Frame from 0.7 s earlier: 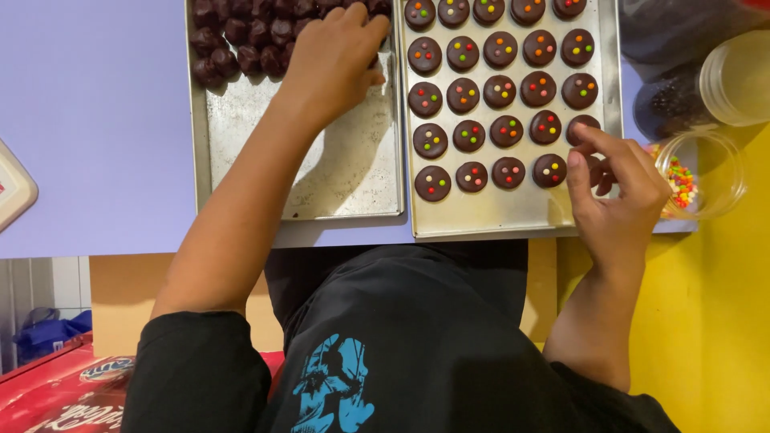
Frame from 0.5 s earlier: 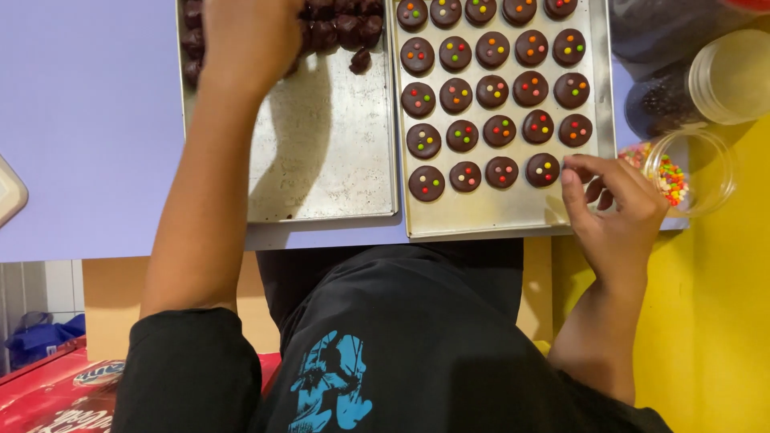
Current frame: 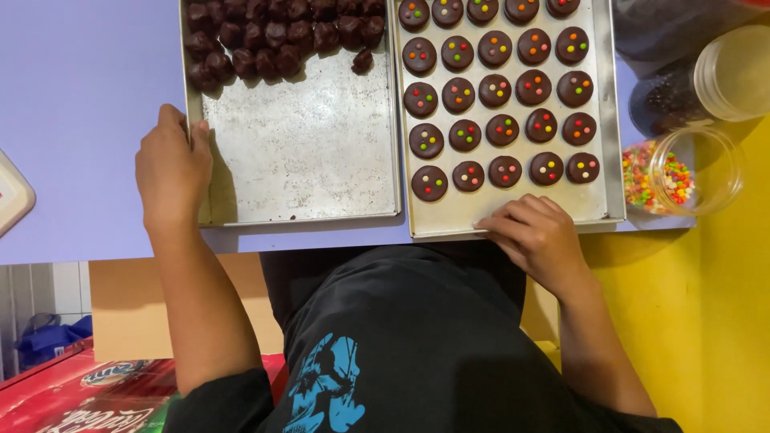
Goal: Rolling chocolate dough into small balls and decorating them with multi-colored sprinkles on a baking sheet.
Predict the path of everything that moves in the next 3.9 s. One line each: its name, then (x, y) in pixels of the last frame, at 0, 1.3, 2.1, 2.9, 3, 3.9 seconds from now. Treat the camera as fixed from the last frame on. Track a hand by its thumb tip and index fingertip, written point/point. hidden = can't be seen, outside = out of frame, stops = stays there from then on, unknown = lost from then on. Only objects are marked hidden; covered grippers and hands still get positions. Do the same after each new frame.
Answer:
left hand: (196, 126)/(185, 140) (234, 101)/(208, 85) (417, 63)/(419, 37) (415, 69)/(419, 50) (415, 69)/(419, 50) (239, 91)/(211, 49)
right hand: (485, 232)/(479, 223) (589, 108)/(592, 98) (554, 65)/(560, 44) (478, 69)/(478, 28) (469, 69)/(472, 30) (573, 16)/outside

